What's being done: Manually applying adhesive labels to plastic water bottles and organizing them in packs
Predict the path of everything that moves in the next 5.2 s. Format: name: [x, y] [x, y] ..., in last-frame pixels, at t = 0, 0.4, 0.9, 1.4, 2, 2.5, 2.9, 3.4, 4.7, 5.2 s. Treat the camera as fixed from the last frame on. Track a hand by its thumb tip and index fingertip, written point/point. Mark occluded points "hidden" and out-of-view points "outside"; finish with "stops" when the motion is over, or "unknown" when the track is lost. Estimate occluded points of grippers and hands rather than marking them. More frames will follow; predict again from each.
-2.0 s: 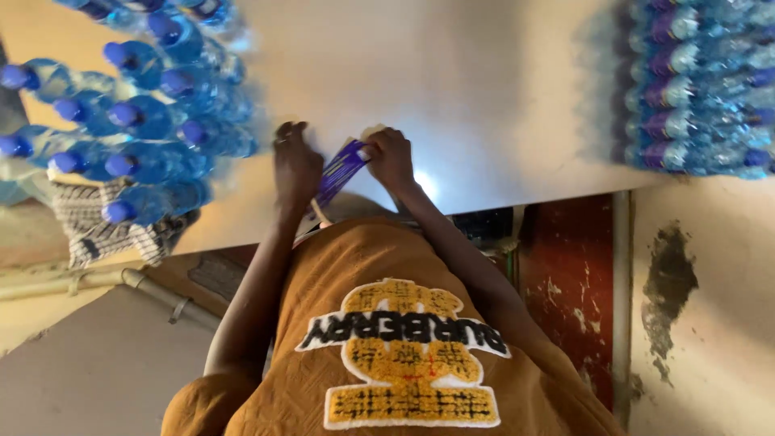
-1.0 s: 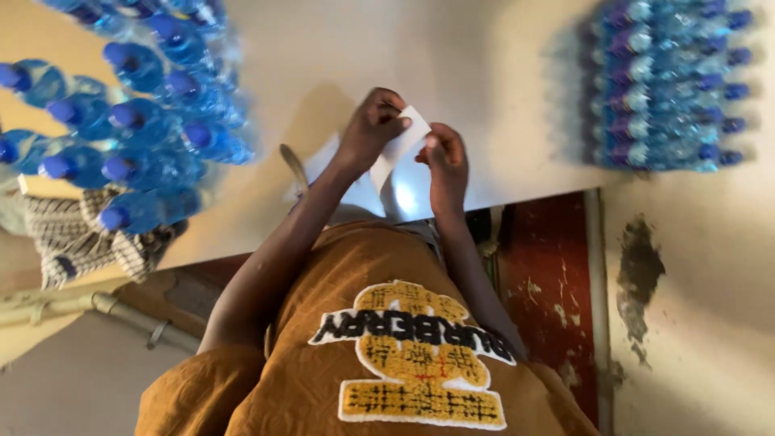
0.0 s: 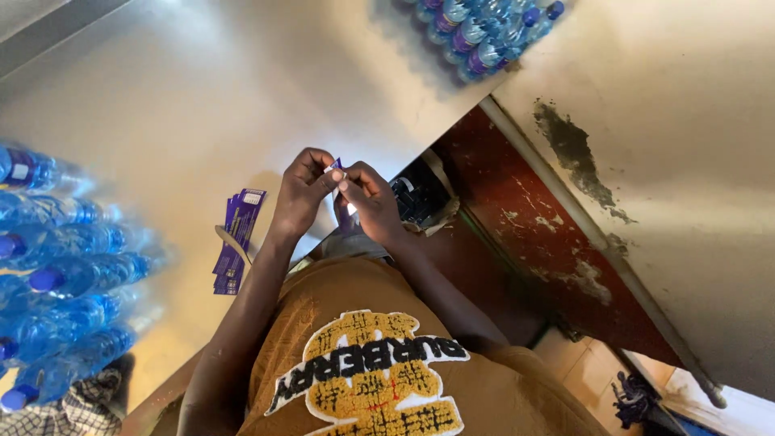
purple adhesive label: [340, 179] [464, 159] [437, 201] [331, 204] [170, 109] [202, 181] [246, 188] [260, 133] [273, 192] [271, 191]
blue-capped water bottle: [94, 274] [94, 274] [94, 274] [94, 274] [94, 274] [94, 274] [114, 273] [230, 164] [261, 165] [261, 165]
white backing strip: hidden hidden hidden [384, 197] [355, 219] hidden hidden hidden hidden hidden
left hand: [340, 173]/[332, 165] [342, 174]/[335, 180] [416, 205]/[409, 188] [371, 184]/[376, 186] [219, 173]/[206, 166] [186, 245]/[162, 248] [143, 255]/[90, 290] [239, 159]/[226, 161] [251, 186]/[205, 205] [245, 177]/[239, 189]
right hand: [343, 178]/[339, 184] [529, 166]/[530, 168] [457, 206]/[455, 198] [380, 193]/[385, 183] [362, 214]/[366, 212] [255, 178]/[256, 169] [263, 167]/[278, 169] [292, 139]/[300, 142] [301, 169]/[303, 177] [305, 173]/[306, 180]

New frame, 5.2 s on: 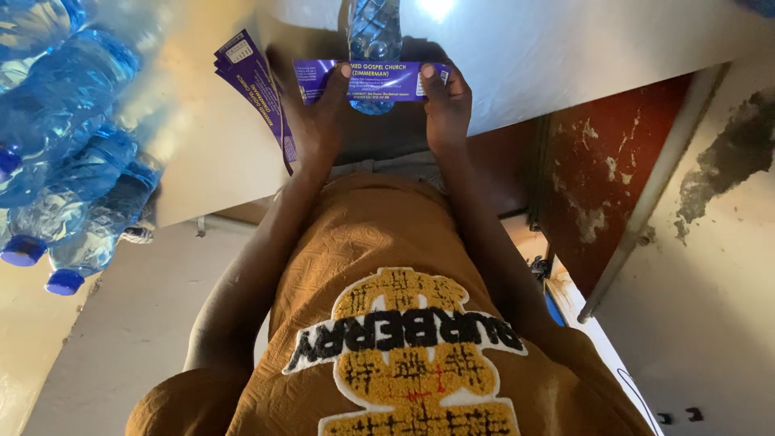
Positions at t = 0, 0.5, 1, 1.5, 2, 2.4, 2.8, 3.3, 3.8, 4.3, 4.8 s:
purple adhesive label: [372, 81] [364, 81] [326, 91] [316, 103] [325, 172] [401, 322] [465, 348] [462, 349] [463, 322] [461, 305] [462, 297]
blue-capped water bottle: [374, 36] [365, 42] [335, 49] [330, 44] [355, 26] [458, 90] [502, 132] [497, 161] [497, 144] [491, 147] [490, 158]
left hand: [347, 63]/[329, 67] [328, 60]/[309, 50] [321, 57]/[315, 50] [323, 62]/[329, 57] [322, 59]/[309, 61] [411, 122]/[362, 81] [401, 111]/[391, 86] [423, 142]/[406, 99] [441, 165]/[417, 113] [438, 153]/[415, 111] [434, 142]/[409, 106]
right hand: [428, 67]/[422, 61] [398, 62]/[391, 49] [374, 47]/[336, 34] [358, 110]/[337, 38] outside [560, 17]/outside [605, 43]/outside [570, 47]/[499, 7] [574, 32]/outside [554, 35]/outside [554, 40]/[494, 5]

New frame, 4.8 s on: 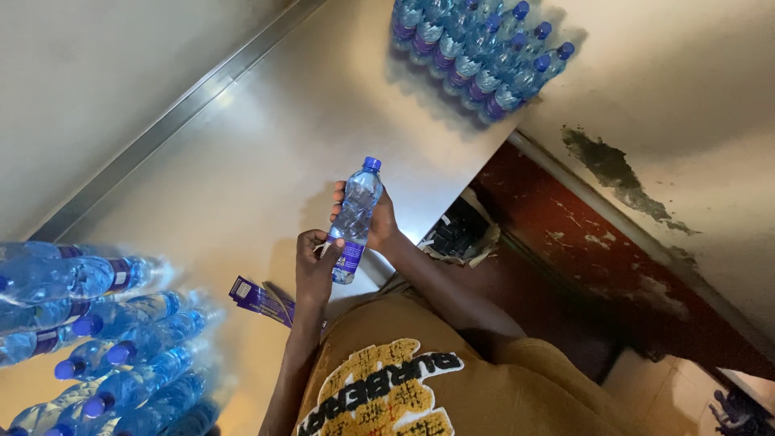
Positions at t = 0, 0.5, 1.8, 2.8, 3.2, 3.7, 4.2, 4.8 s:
purple adhesive label: [346, 254] [354, 234] hidden [400, 57] stops
purple adhesive label: hidden hidden hidden [235, 256] [295, 211] [318, 219] [497, 200] [439, 252]
blue-capped water bottle: [356, 218] [366, 196] [397, 31] stops
left hand: [342, 240]/[326, 238] [331, 239]/[320, 228] [256, 281]/[254, 278] [217, 281]/[212, 265] [287, 215]/[274, 201] [316, 227]/[307, 219] [363, 235]/[358, 239] [431, 250]/[433, 250]
right hand: [373, 179]/[336, 184] [351, 205]/[355, 194] [364, 139]/[366, 141] [265, 233]/[250, 240] [315, 207]/[311, 201] [329, 219]/[330, 220] [557, 189]/[560, 189] [449, 242]/[445, 238]

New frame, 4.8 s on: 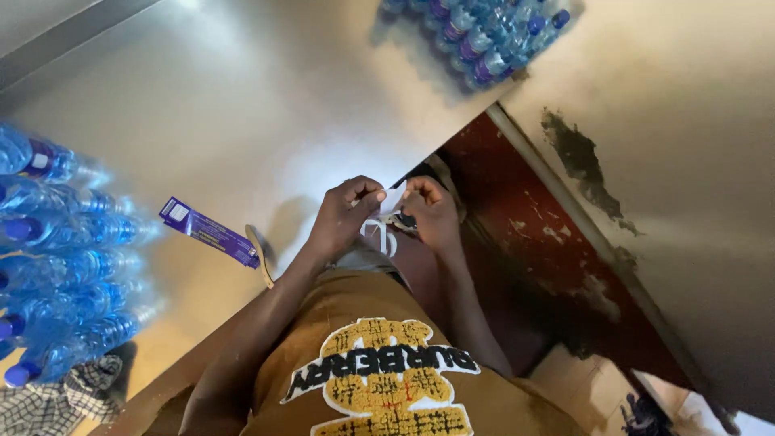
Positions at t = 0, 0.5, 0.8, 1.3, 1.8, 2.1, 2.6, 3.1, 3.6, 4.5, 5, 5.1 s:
purple adhesive label: [392, 200] [328, 200] [318, 199] [291, 174] [220, 151] [255, 131] [259, 180] [248, 158] [266, 190] [262, 187] stops
blue-capped water bottle: [75, 230] [75, 230] [75, 230] [75, 230] [75, 230] [75, 230] [79, 233] [220, 147] [209, 114] stops
left hand: [383, 192]/[385, 194] [317, 171]/[322, 173] [359, 198]/[358, 200] [248, 184]/[257, 181] [274, 200]/[257, 186] [222, 221]/[168, 206] [118, 222]/[81, 246] [243, 165]/[226, 167] [269, 186]/[243, 178] [238, 175]/[238, 186] stops
right hand: [406, 194]/[402, 190] [383, 185]/[379, 189] [360, 207]/[358, 183] [391, 202]/[388, 197] [334, 191]/[322, 188] [296, 181]/[302, 166] [285, 169]/[282, 165] [282, 144]/[284, 147] [293, 170]/[292, 170] [299, 170]/[297, 176] [294, 171]/[291, 176] [290, 168]/[287, 174]

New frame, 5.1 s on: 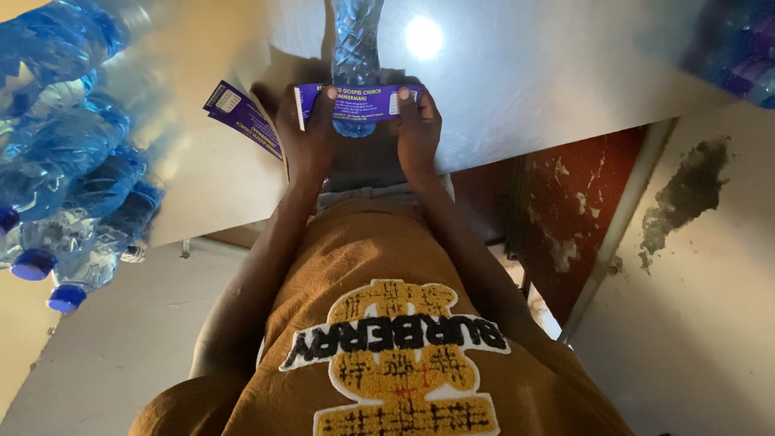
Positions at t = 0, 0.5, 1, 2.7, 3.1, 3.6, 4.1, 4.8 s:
purple adhesive label: [358, 103] [344, 99] [301, 116] [389, 210] [607, 2] outside hidden hidden
blue-capped water bottle: [355, 51] [339, 69] [285, 91] [451, 281] [651, 36] outside hidden hidden
left hand: [335, 90]/[326, 101] [310, 88]/[306, 85] [302, 114]/[300, 112] [389, 200]/[369, 181] [306, 136]/[303, 115] [292, 134]/[292, 124] [296, 121]/[294, 110] [318, 135]/[322, 126]
right hand: [407, 89]/[398, 91] [376, 81]/[370, 73] [326, 101]/[319, 93] [480, 166]/[436, 107] [652, 15]/[705, 22] outside [700, 74]/[709, 91] [753, 31]/[757, 91]

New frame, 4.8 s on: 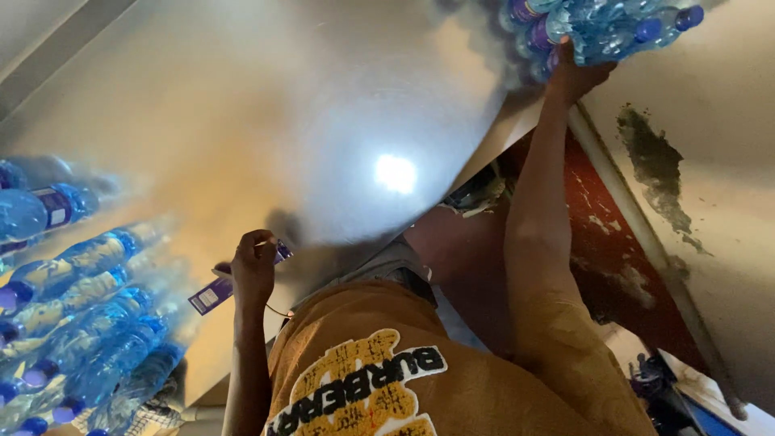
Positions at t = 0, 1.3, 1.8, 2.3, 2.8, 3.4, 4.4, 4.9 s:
blue-capped water bottle: hidden [591, 40] [591, 40] [591, 40] [591, 40] [591, 40] outside outside
left hand: [270, 244]/[274, 238] [278, 243]/[276, 237] [274, 232]/[272, 227] [268, 239]/[266, 237] [255, 245]/[250, 237] [261, 235]/[258, 230] [260, 230]/[261, 224] [250, 250]/[249, 244]
right hand: [570, 34]/[623, 59] [457, 9]/[496, 9] outside outside outside [599, 79]/[612, 87] outside outside

